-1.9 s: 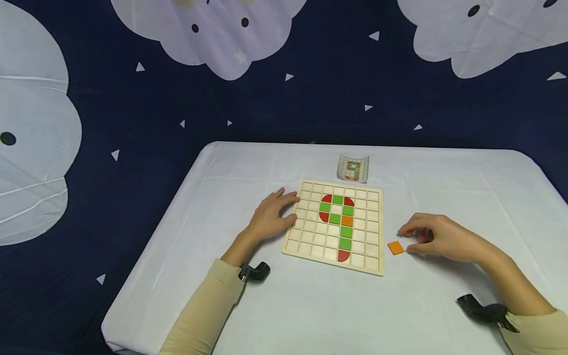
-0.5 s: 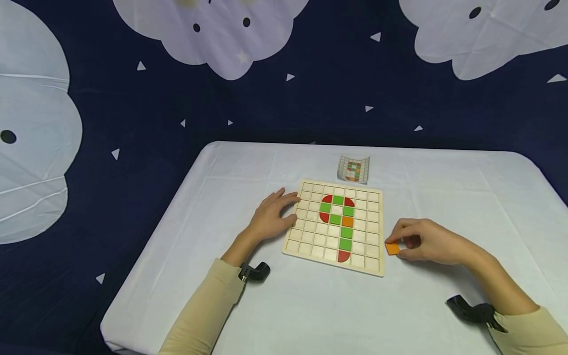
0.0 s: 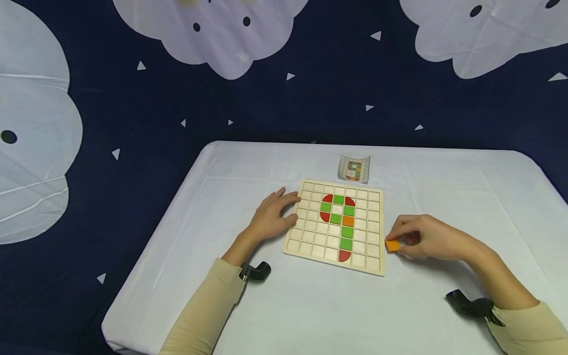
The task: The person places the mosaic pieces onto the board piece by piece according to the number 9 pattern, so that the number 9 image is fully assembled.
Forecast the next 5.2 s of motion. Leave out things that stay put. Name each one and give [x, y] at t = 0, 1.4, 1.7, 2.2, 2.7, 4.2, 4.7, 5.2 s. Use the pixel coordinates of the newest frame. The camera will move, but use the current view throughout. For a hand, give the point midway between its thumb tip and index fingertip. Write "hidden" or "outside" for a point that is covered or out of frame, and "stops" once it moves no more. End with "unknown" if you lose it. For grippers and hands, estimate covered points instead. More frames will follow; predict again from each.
orange square mosaic tile: [393, 246] [363, 237] [357, 236] [346, 234] [336, 244] [331, 253] stops
right hand: [393, 248] [364, 239] [357, 238] [346, 237] [337, 247] [331, 253] [331, 257] [333, 253]

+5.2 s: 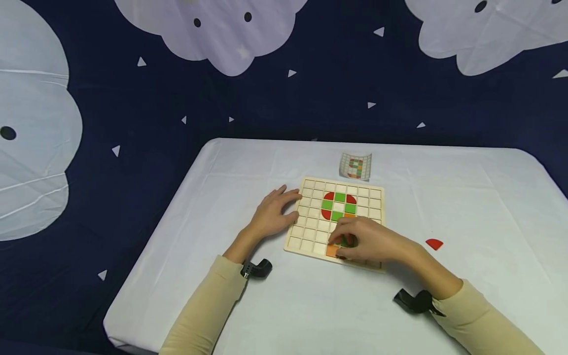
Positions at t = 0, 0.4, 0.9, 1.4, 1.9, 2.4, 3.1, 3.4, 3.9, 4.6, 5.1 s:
red quarter-circle mosaic tile: [435, 244] [435, 244] [435, 244] [435, 244] [435, 244] [435, 244] [435, 244] [435, 244] [430, 240] [421, 242] [418, 244]
right hand: [335, 251] [348, 245] [370, 239] [387, 239] [404, 241] [418, 242] [433, 244] [438, 243] [436, 239] [422, 243] [416, 245]

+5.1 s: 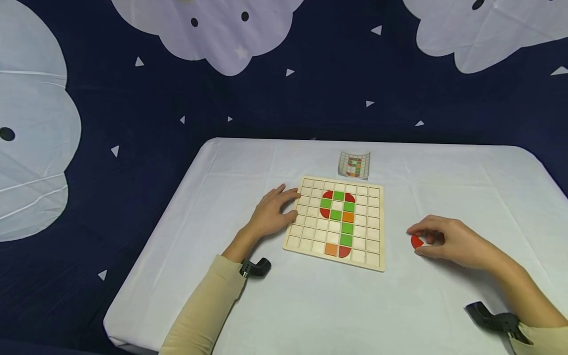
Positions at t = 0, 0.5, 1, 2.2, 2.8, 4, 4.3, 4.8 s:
red quarter-circle mosaic tile: [416, 242] [417, 239] [413, 238] [374, 229] [358, 228] [333, 225] [332, 229] [324, 238]
right hand: [415, 242] [416, 241] [414, 240] [374, 232] [357, 232] [332, 228] [330, 232] [322, 242]

